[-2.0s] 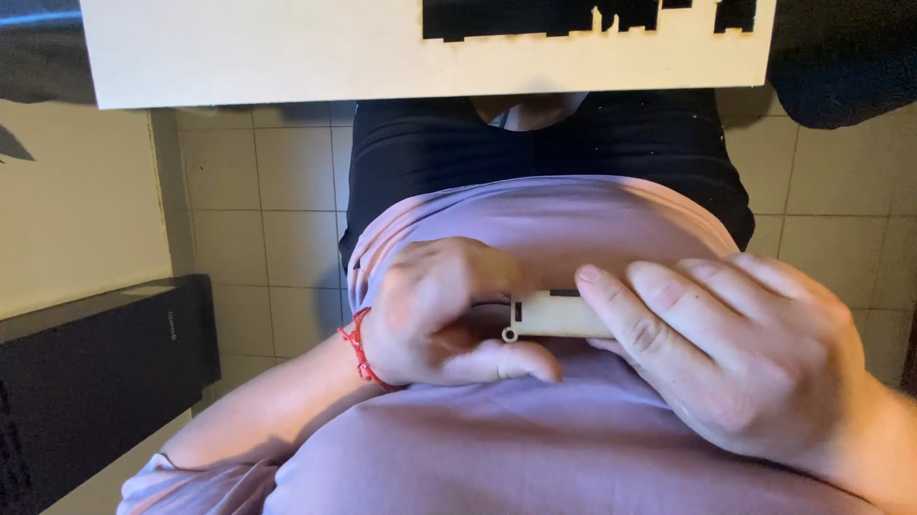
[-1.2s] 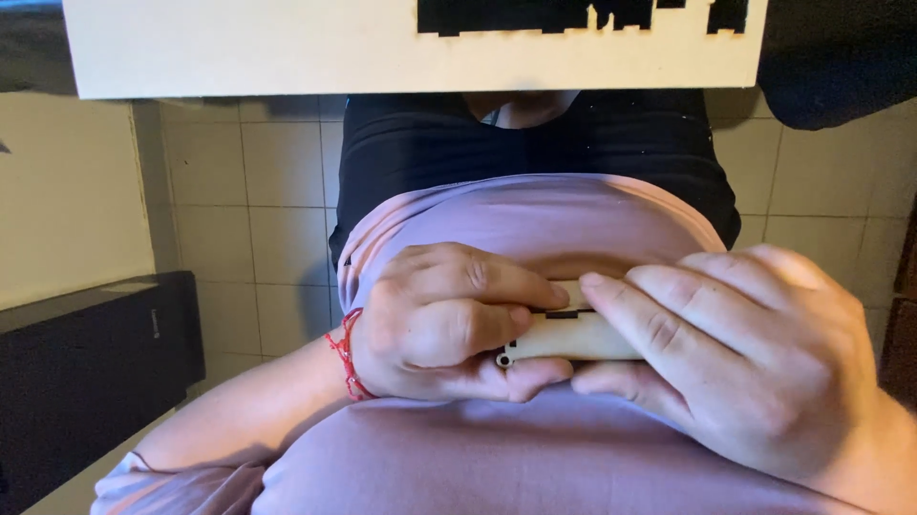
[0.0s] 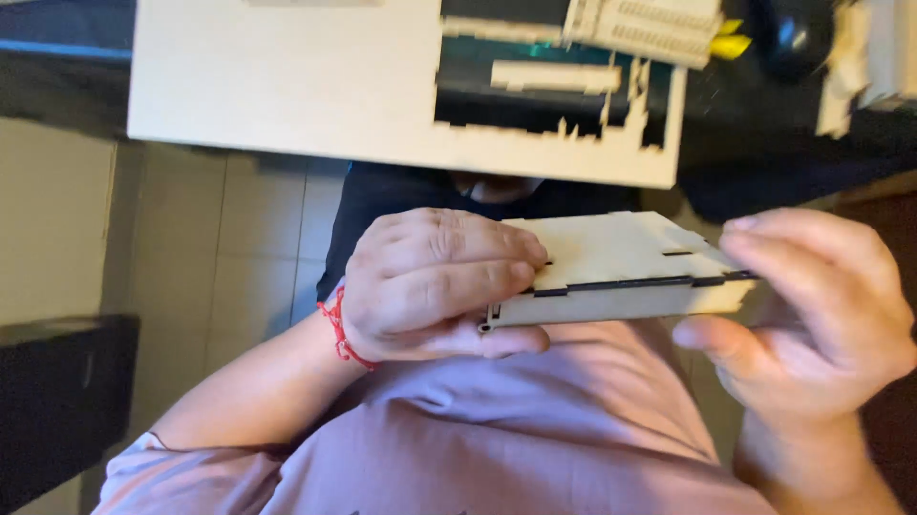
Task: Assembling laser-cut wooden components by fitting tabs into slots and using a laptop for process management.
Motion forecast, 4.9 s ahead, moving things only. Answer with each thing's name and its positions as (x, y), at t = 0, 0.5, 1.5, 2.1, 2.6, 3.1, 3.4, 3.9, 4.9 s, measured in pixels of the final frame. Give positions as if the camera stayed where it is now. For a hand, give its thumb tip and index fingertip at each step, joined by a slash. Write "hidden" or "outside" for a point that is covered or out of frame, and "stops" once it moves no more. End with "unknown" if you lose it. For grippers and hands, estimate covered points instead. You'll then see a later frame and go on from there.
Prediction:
slotted rectangular wooden panel: (602, 250) (858, 170) outside outside outside outside outside outside outside
long wooden strip with ring end: (619, 302) outside hidden outside hidden hidden outside outside (674, 115)
left hand: (547, 345)/(526, 279) (708, 340)/(730, 206) (826, 394)/(848, 216) (754, 383)/(743, 267) (801, 369)/(813, 217) (845, 384)/(852, 211) (800, 341)/(746, 278) (763, 152)/outside outside
right hand: (686, 330)/(737, 238) (892, 360)/outside outside outside outside outside outside outside (701, 101)/(718, 92)

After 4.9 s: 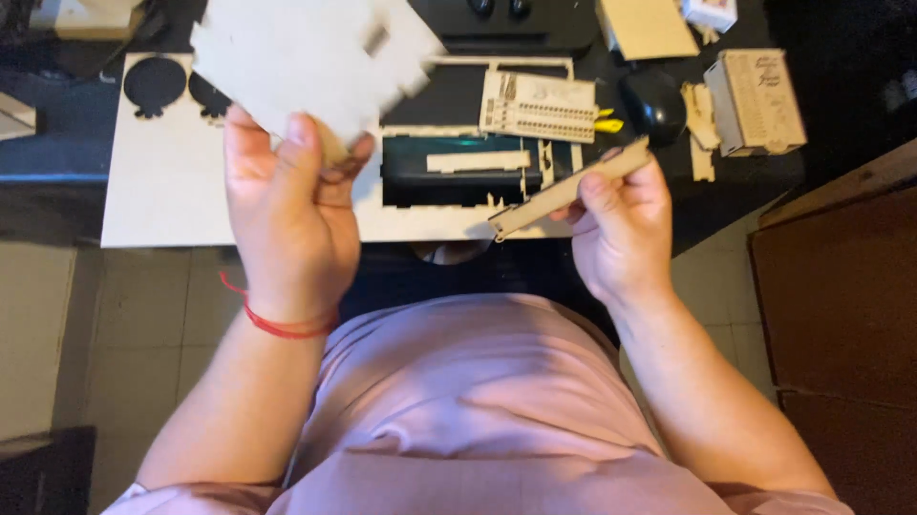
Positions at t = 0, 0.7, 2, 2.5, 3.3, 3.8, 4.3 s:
slotted rectangular wooden panel: (315, 60) (327, 112) (334, 189) (353, 202) (406, 208) (411, 205) (429, 192)
long wooden strip with ring end: (569, 190) hidden (509, 116) (491, 119) stops
short notched wooden strip: (477, 162) (477, 162) (477, 162) (462, 135) (439, 182) (450, 187) (467, 179)
left hand: (305, 123)/(276, 100) (295, 149)/(250, 101) (245, 143)/(370, 131) (277, 157)/(341, 116) (346, 171)/(416, 123) (350, 161)/(425, 125) (376, 139)/(442, 127)
right hand: (589, 177)/(601, 169) (512, 94)/(515, 104) (528, 148)/(532, 104) (472, 161)/(489, 160) (441, 187)/(465, 204) (450, 190)/(475, 207) (464, 180)/(491, 194)

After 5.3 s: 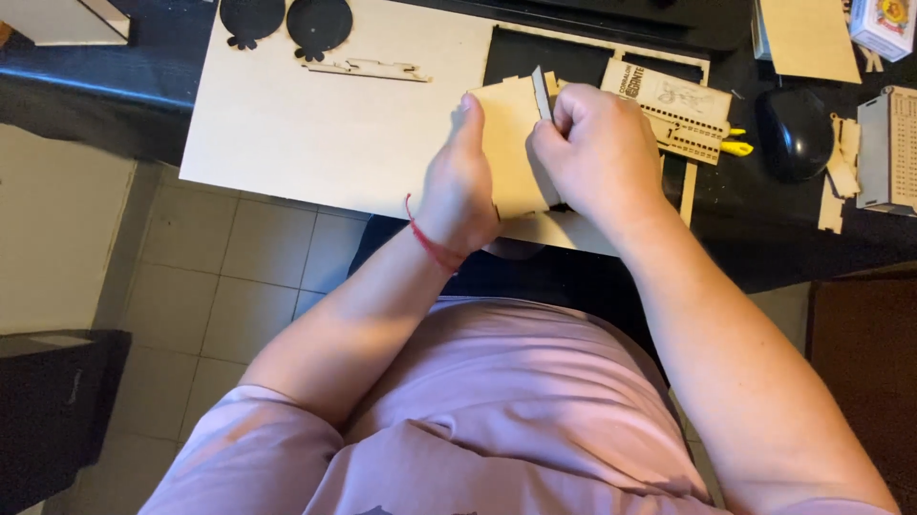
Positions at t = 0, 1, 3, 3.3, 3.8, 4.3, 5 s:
slotted rectangular wooden panel: (514, 146) (505, 119) (507, 126) (502, 127) (518, 124) stops
short notched wooden strip: (546, 132) (542, 102) (532, 120) (543, 119) (540, 112) (539, 111) (543, 102)
deck of playing cards: (884, 26) (884, 26) (691, 128) (514, 137) (500, 106) (502, 110) (501, 99)
left hand: (465, 98)/(519, 101) (498, 192)/(486, 56) (520, 71)/(546, 81) (530, 79)/(548, 79) (531, 79)/(552, 79) (517, 65)/(543, 78) (519, 59)/(545, 76)
right hand: (549, 130)/(572, 148) (528, 99)/(559, 127) (639, 182)/(670, 156) (498, 207)/(538, 164) (470, 184)/(519, 143) (471, 184)/(527, 152) (472, 170)/(501, 144)

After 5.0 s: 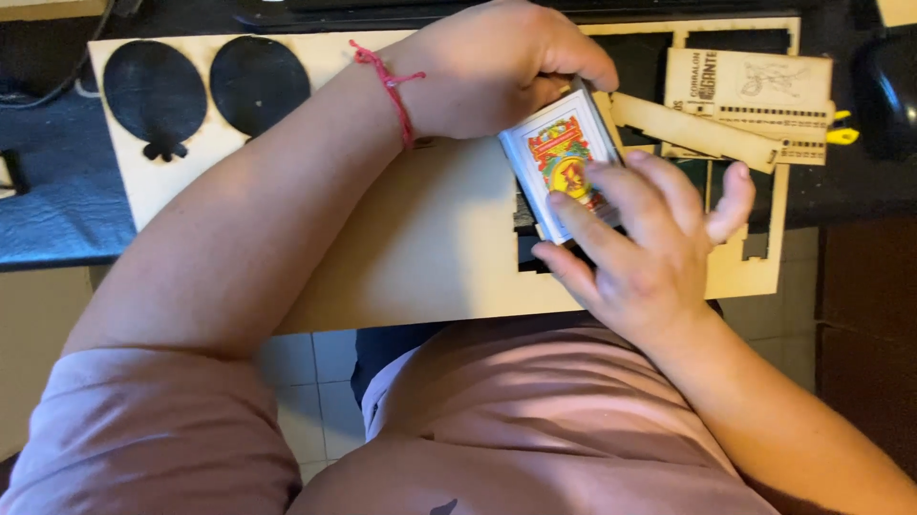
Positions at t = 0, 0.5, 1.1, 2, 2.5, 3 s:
slotted rectangular wooden panel: (580, 168) (583, 164) (582, 165) (589, 169) (607, 170) (594, 172)
short notched wooden strip: (608, 139) (609, 137) (612, 138) (624, 141) (727, 146) (640, 136)
deck of playing cards: (563, 166) (567, 167) (568, 171) (580, 167) stops
left hand: (565, 85)/(604, 100) (572, 82)/(603, 87) (566, 74)/(614, 65) (568, 135)/(622, 65) (578, 130)/(603, 97) (569, 131)/(597, 95)
right hand: (529, 243)/(558, 203) (540, 246)/(568, 198) (556, 238)/(576, 186) (616, 241)/(618, 199) (682, 256)/(705, 223) (627, 225)/(634, 191)

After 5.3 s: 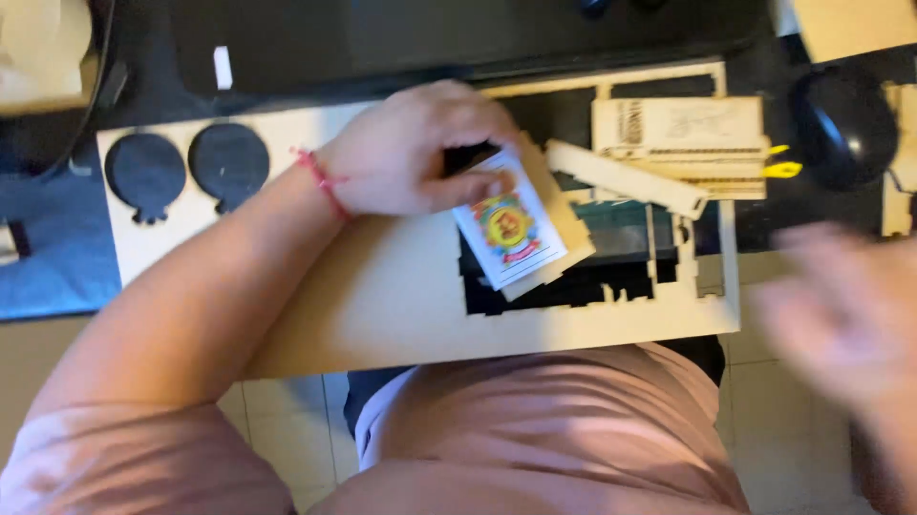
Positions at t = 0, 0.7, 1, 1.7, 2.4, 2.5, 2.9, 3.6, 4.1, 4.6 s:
deck of playing cards: (506, 220) (518, 210) (510, 211) (523, 208) (520, 209) (521, 208) (518, 206) (516, 215) stops
left hand: (499, 184)/(521, 157) (463, 140)/(512, 151) (486, 158)/(530, 135) (511, 151)/(542, 135) (483, 224)/(535, 134) (487, 222)/(541, 130) (494, 215)/(530, 150) (477, 224)/(540, 128) (478, 238)/(542, 132) (465, 238)/(548, 129)
right hand: (775, 281)/(781, 229) (558, 272)/(550, 225) (537, 267)/(542, 231) (576, 324)/(580, 268) (571, 302)/(573, 256) (572, 300)/(571, 253) (571, 303)/(568, 251) (571, 306)/(577, 260) (562, 340)/(569, 290) (553, 334)/(552, 273)

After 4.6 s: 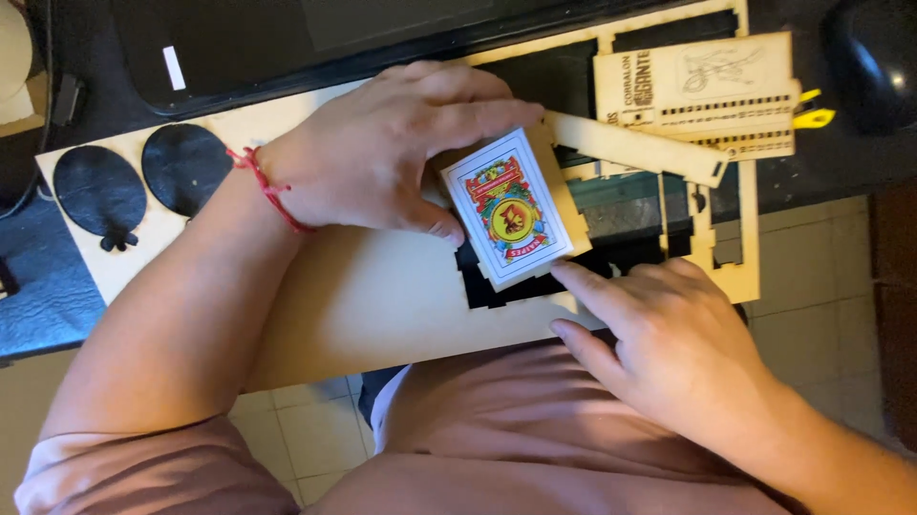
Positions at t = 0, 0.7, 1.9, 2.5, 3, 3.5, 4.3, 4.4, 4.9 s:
short notched wooden strip: hidden (763, 276) (639, 158) stops
deck of playing cards: (507, 209) (502, 174) (392, 198) stops
black computer mouse: (873, 60) (873, 60) (880, 47) (894, 43) (892, 48) (886, 56) (866, 44) (863, 41) (858, 36)
left hand: (458, 238)/(535, 111) (460, 220)/(503, 99) outside/(615, 473) (518, 481)/(527, 461) (495, 358)/(501, 337) (489, 355)/(493, 333) (487, 349)/(488, 329) (487, 352)/(490, 331) outside/(639, 499)
right hand: (562, 329)/(556, 264) (827, 297)/(803, 204) (851, 79)/(908, 1) (879, 71)/outside (872, 87)/outside (873, 83)/outside (853, 66)/(881, 5) (852, 65)/(879, 7) (846, 61)/(882, 0)

